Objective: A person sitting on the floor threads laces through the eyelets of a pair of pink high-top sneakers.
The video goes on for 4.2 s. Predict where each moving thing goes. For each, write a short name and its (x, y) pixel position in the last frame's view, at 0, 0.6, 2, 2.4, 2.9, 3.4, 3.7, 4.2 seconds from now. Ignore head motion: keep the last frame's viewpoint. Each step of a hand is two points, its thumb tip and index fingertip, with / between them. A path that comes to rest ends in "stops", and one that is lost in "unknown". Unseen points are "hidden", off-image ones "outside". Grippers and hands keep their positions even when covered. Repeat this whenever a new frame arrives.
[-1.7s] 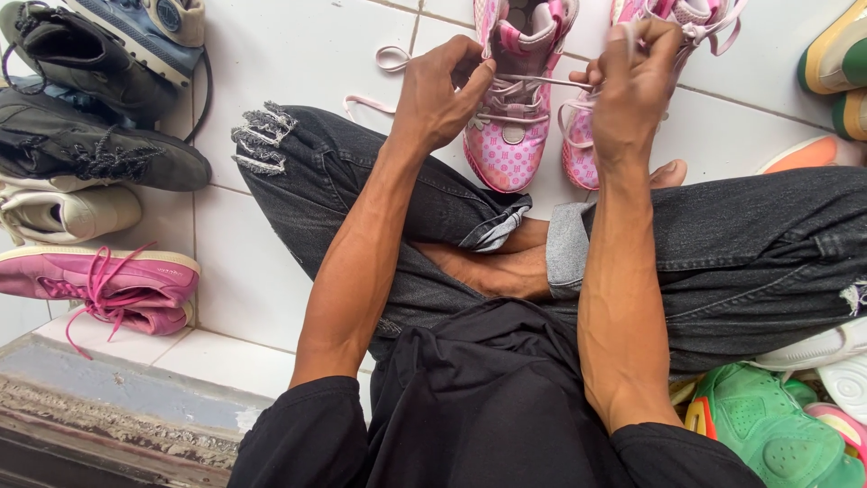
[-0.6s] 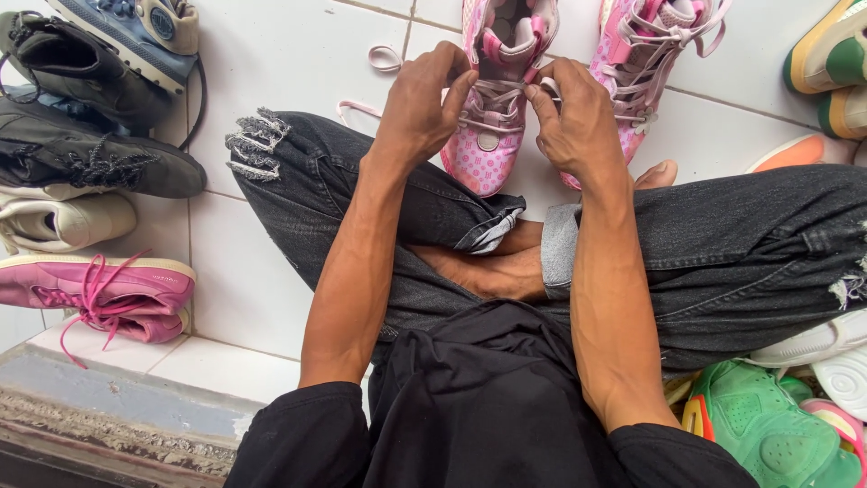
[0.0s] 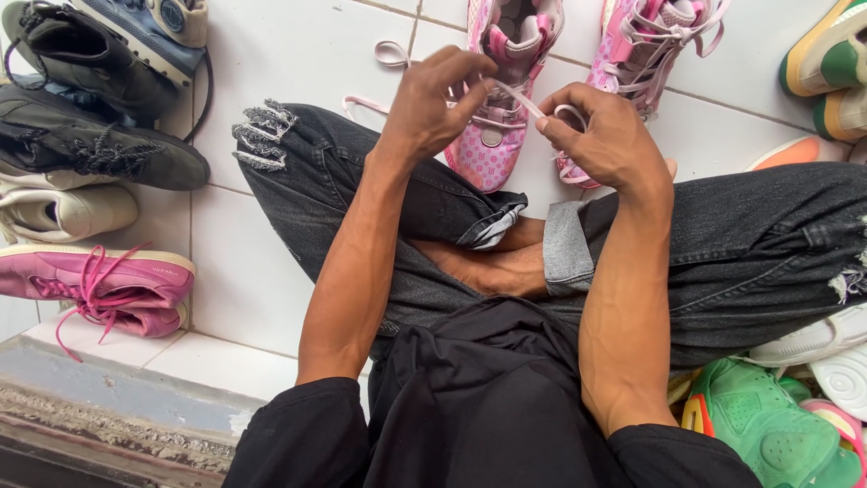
pale pink shoelace: (507, 92) (518, 123) (517, 124) (513, 127) (509, 120) (502, 95) (520, 113) (521, 103)
left hand: (491, 82)/(492, 76) (524, 140)/(513, 133) (526, 127)/(530, 70) (532, 142)/(535, 110) (482, 131)/(483, 105) (453, 98)/(444, 113) (524, 132)/(534, 76) (527, 112)/(533, 98)
right hand: (539, 121)/(541, 120) (539, 112)/(545, 122) (540, 118)/(544, 116) (539, 112)/(544, 111) (567, 90)/(571, 95) (562, 84)/(565, 90) (528, 107)/(528, 105) (529, 101)/(536, 91)

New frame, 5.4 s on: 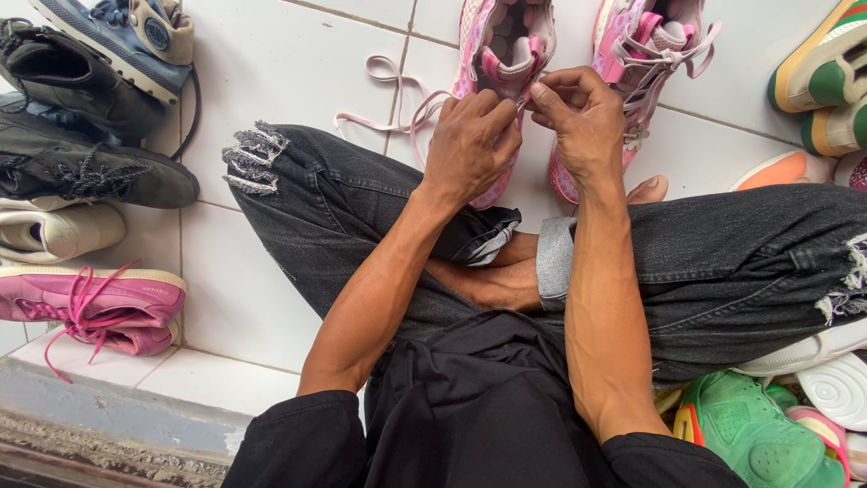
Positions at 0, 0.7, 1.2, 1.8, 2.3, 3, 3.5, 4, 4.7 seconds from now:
pale pink shoelace: (518, 106) (520, 95) (524, 97) (539, 82) (556, 70) (566, 63) (568, 55) (566, 58) (559, 66)
left hand: (508, 121)/(500, 131) (521, 100)/(511, 115) (517, 104)/(519, 105) (526, 118)/(521, 101) (574, 53)/(568, 57) (551, 48)/(552, 52) (585, 36)/(597, 40) (571, 69)/(579, 37) (557, 41)/(557, 47)
right hand: (532, 87)/(541, 83) (538, 83)/(535, 87) (533, 81)/(538, 81) (583, 56)/(580, 58) (544, 72)/(546, 69) (603, 49)/(608, 45) (539, 76)/(543, 84) (588, 59)/(590, 49) (586, 54)/(586, 46)

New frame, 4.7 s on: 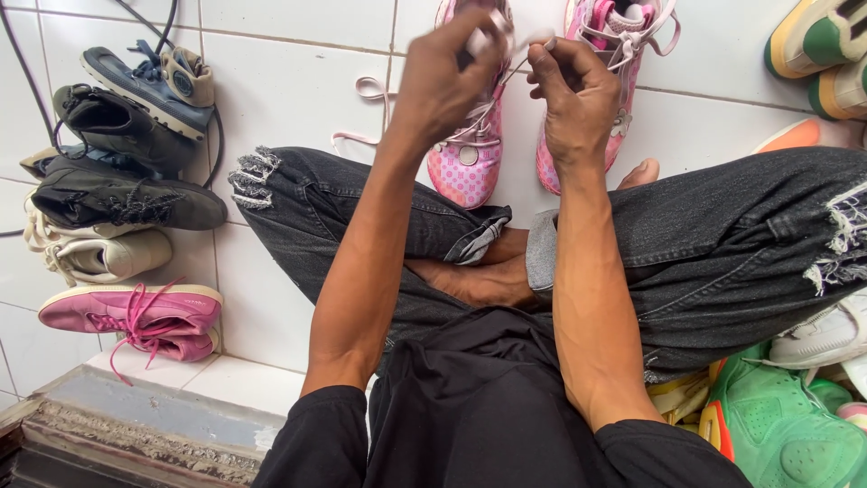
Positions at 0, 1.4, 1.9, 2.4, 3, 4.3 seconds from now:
pale pink shoelace: (509, 65) (494, 64) (509, 98) (473, 107) (461, 105) (440, 111)
left hand: (500, 42)/(502, 47) (487, 22)/(499, 24) (488, 172)/(527, 118) (444, 124)/(436, 118) (400, 104)/(407, 101) (381, 96)/(390, 83)
right hand: (533, 50)/(536, 43) (499, 75)/(502, 76) (537, 62)/(536, 60) (590, 69)/(584, 39) (527, 72)/(536, 58) (438, 136)/(446, 139)

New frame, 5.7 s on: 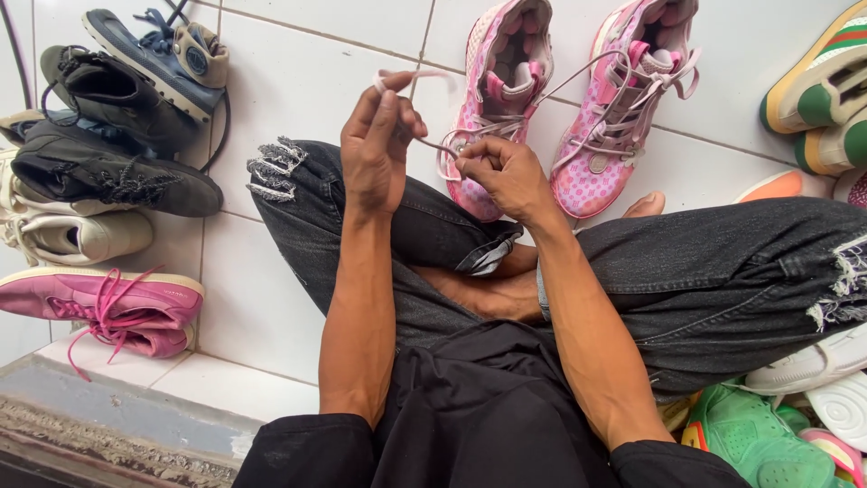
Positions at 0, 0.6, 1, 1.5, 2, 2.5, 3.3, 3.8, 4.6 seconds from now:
pale pink shoelace: (454, 141) (455, 144) (465, 148) (470, 145) (459, 144) (478, 141) (479, 139) (480, 138) (481, 130)
left hand: (388, 95)/(405, 71) (434, 111)/(448, 97) (427, 105)/(448, 108) (470, 135)/(478, 114) (451, 110)/(460, 109) (468, 143)/(464, 154) (479, 144)/(466, 156) (473, 142)/(458, 155) (477, 131)/(470, 149)
right hand: (459, 165)/(456, 157) (455, 160)/(458, 167) (478, 144)/(476, 148) (479, 141)/(478, 149) (470, 152)/(473, 162) (491, 133)/(480, 117) (488, 130)/(476, 115) (486, 124)/(476, 94) (493, 125)/(477, 96)

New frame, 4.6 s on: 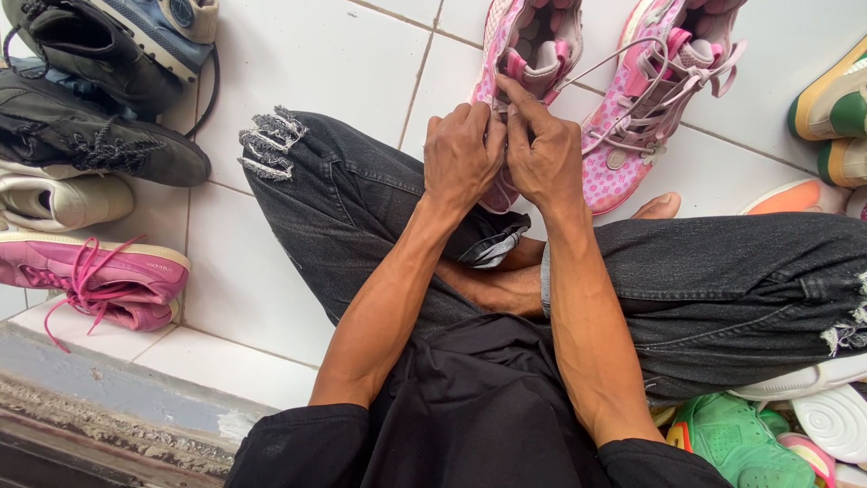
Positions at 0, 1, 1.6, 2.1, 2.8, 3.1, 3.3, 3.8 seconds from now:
left hand: (496, 114)/(485, 133) (495, 105)/(486, 125) (488, 101)/(482, 118) (489, 95)/(482, 111) (488, 105)/(484, 121) (486, 102)/(483, 115) (483, 96)/(482, 115) (489, 97)/(485, 107)
right hand: (515, 110)/(500, 76) (515, 114)/(496, 78) (508, 111)/(499, 86) (504, 116)/(497, 88) (503, 114)/(496, 94) (504, 115)/(496, 93) (504, 116)/(497, 96) (503, 94)/(499, 76)

